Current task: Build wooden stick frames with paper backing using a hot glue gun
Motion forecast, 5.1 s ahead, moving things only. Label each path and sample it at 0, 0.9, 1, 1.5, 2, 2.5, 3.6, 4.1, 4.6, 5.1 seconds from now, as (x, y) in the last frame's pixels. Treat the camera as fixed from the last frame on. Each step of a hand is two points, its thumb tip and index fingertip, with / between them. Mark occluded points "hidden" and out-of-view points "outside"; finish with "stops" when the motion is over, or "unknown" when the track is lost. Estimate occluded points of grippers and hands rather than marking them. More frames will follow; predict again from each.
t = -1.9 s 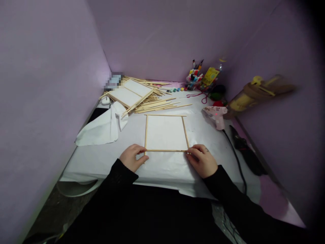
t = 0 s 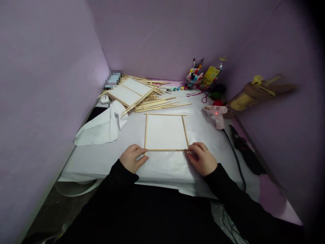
left hand: (147, 155)/(147, 150) (147, 155)/(148, 152) (147, 155)/(147, 152) (147, 156)/(147, 152) (148, 155)/(148, 148) (147, 155)/(146, 149) (144, 115)/(146, 116) (143, 121)/(143, 122) (146, 121)/(146, 122) (148, 125)/(148, 126)
right hand: (189, 153)/(187, 151) (188, 152)/(186, 151) (188, 153)/(186, 151) (188, 152)/(186, 151) (189, 154)/(187, 149) (188, 153)/(185, 151) (194, 119)/(190, 119) (189, 120)/(185, 118) (188, 120)/(183, 117) (169, 153)/(161, 153)

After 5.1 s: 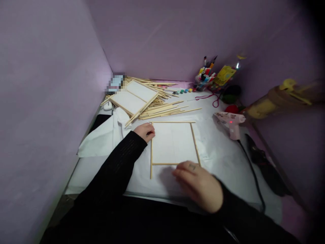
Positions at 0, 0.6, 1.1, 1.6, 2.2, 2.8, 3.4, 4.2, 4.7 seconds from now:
left hand: (154, 134)/(154, 135) (154, 138)/(153, 136) (154, 139)/(153, 137) (154, 139)/(154, 137) (154, 139)/(153, 137) (154, 139)/(153, 137) (153, 138)/(153, 136) (147, 124)/(149, 123) (141, 117)/(143, 117)
right hand: (179, 174)/(170, 173) (148, 182)/(147, 171) (149, 180)/(149, 173) (150, 179)/(150, 162) (152, 185)/(149, 173) (247, 165)/(254, 148) (213, 159)/(214, 145) (213, 165)/(212, 152) (214, 160)/(211, 149)

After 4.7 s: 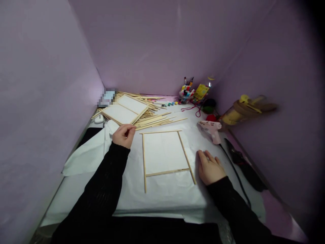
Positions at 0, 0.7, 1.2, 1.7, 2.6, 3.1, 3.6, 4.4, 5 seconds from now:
wooden stick frame with white paper backing: (164, 152) (164, 152) (164, 152) (164, 152) (163, 153) (163, 152) (162, 146) (168, 139) (166, 142)
left hand: (134, 129)/(135, 129) (141, 133)/(143, 133) (141, 135)/(143, 135) (144, 141)/(141, 145) (146, 144)/(140, 148) (144, 142)/(139, 147) (142, 139)/(139, 140) (144, 136)/(138, 134) (145, 138)/(141, 135)
right hand: (204, 165)/(200, 155) (204, 163)/(200, 159) (221, 173)/(217, 173) unknown

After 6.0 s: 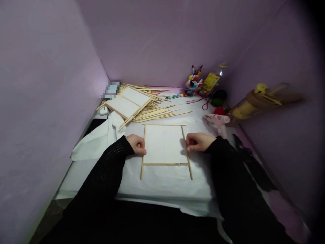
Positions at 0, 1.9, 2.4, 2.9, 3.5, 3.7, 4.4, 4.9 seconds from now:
wooden stick frame with white paper backing: (165, 144) (167, 143) (167, 143) (167, 143) (168, 137) (170, 128) stops
pink hot glue gun: (218, 121) (227, 119) (228, 120) (226, 118) (230, 118) (229, 118) (215, 122) (183, 142)
left hand: (146, 152)/(141, 149) (147, 134)/(147, 133) (166, 120)/(169, 119) (166, 112)/(166, 112) (170, 118)/(168, 118) (169, 111)/(168, 112) (150, 132)/(149, 133) (156, 137)/(152, 136)
right hand: (186, 149)/(190, 144) (216, 122)/(216, 127) (218, 124)/(216, 122) (214, 121)/(211, 120) (216, 122)/(213, 120) (214, 122)/(211, 120) (208, 129)/(205, 126) (185, 150)/(179, 144)

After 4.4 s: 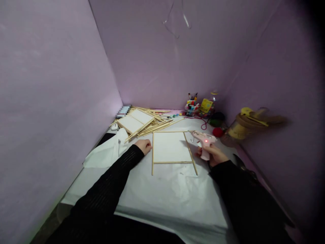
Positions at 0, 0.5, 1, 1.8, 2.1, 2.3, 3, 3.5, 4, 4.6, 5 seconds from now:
pink hot glue gun: (205, 140) (180, 156) (171, 165) (168, 166) (169, 165) (170, 165) (170, 166) (170, 167) (168, 167) (169, 171) (170, 173)
left hand: (150, 147)/(149, 148) (155, 153)/(153, 152) stops
right hand: (202, 147)/(200, 144) (178, 165)/(175, 160) (165, 173)/(166, 167) (162, 172)/(163, 165) (163, 172)/(164, 166) (164, 172)/(165, 166) (163, 172)/(164, 166) (164, 173)/(164, 166) (163, 174)/(163, 167) (166, 177)/(166, 174) (169, 178)/(170, 179)

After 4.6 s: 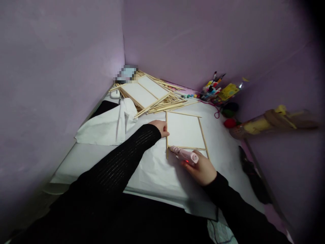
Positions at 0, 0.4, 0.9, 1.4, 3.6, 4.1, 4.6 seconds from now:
pink hot glue gun: (185, 156) (185, 158) (187, 160) (230, 156) (226, 160) (227, 161) (224, 162)
right hand: (183, 162)/(180, 158) (186, 163)/(185, 163) (187, 164)/(188, 165) (219, 160)/(215, 146) (218, 163)/(216, 154) (219, 164)/(217, 156) unknown

